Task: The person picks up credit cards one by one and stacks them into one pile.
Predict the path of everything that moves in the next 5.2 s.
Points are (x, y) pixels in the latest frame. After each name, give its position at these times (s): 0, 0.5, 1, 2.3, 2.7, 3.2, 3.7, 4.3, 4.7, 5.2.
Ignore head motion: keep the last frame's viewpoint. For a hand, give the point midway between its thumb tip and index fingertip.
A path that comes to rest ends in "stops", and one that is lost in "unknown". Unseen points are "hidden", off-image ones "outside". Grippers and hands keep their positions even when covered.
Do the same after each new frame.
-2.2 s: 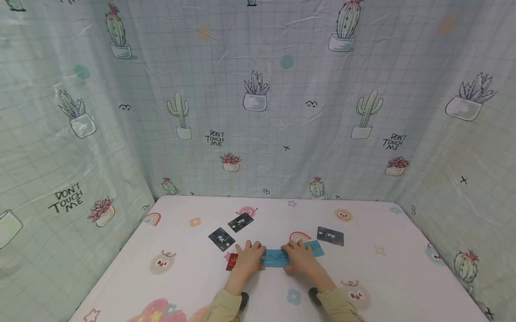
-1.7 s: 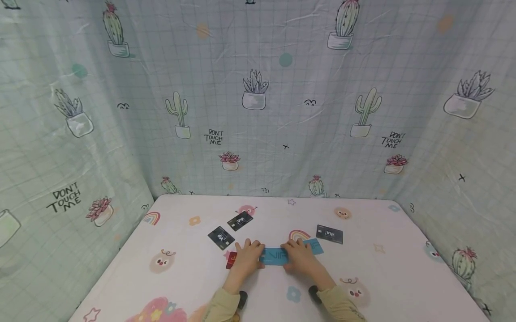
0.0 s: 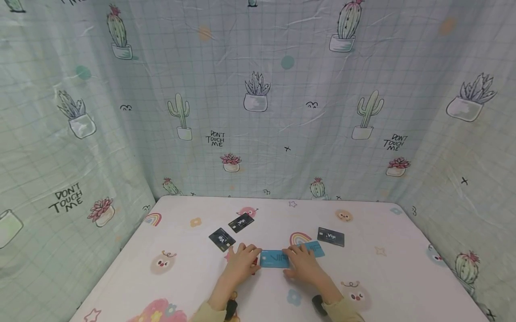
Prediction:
red credit card: (255, 262) (255, 262) (255, 262) (255, 262) (245, 265) stops
left hand: (259, 259) (254, 263) (240, 271) (227, 272) (230, 266) (234, 264) stops
right hand: (281, 262) (276, 265) (266, 268) (243, 278) (245, 272) (245, 270) stops

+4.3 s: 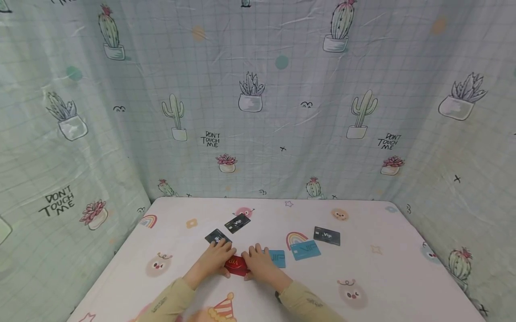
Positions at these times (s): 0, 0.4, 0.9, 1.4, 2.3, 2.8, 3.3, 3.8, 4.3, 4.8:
red credit card: (236, 266) (236, 266) (236, 266) (236, 265) (235, 264) (235, 263) (237, 264) (239, 264) (244, 264) (252, 266)
left hand: (231, 266) (232, 267) (232, 266) (232, 266) (231, 267) (230, 266) (232, 265) (232, 264) (236, 267) (242, 269)
right hand: (241, 270) (241, 270) (243, 268) (243, 268) (243, 269) (242, 268) (243, 268) (246, 267) (250, 269) (258, 270)

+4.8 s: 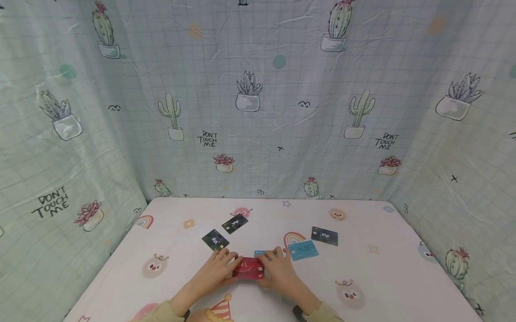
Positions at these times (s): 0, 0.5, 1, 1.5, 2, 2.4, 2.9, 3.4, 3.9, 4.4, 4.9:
red credit card: (249, 267) (255, 267) (260, 266) (264, 266) (266, 262) stops
left hand: (239, 270) (245, 270) (251, 268) (254, 268) (257, 263) stops
right hand: (255, 270) (262, 270) (268, 268) (272, 268) (274, 264) stops

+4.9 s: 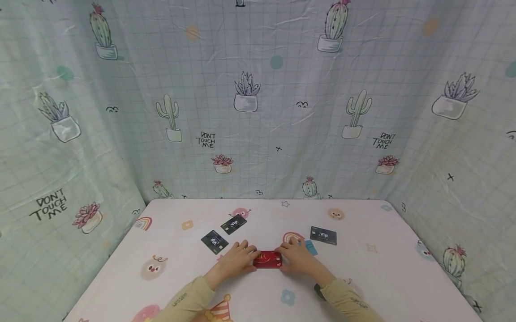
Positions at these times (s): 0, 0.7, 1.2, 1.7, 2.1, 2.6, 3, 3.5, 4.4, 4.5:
left hand: (257, 263) (257, 263) (257, 262) (257, 262) (258, 262) (265, 263) (270, 264) (279, 263) (296, 252) (296, 251)
right hand: (276, 262) (276, 262) (276, 262) (276, 262) (279, 262) (285, 262) (292, 264) (300, 262) (310, 255) (311, 253)

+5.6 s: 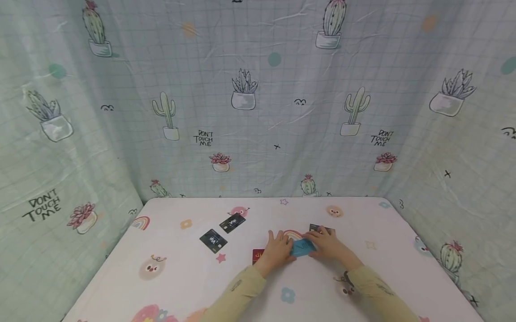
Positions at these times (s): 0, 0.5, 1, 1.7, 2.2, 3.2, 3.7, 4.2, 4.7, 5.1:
blue credit card: (302, 247) (304, 247) (304, 247) (303, 248) (302, 248) (304, 249) (305, 250) (302, 252) (297, 254) (293, 257)
left hand: (292, 250) (295, 250) (294, 250) (293, 250) (293, 250) (294, 252) (293, 251) (290, 252) (285, 255) (280, 259)
right hand: (305, 246) (304, 247) (304, 248) (305, 247) (306, 248) (306, 249) (306, 251) (304, 252) (300, 254) (296, 257)

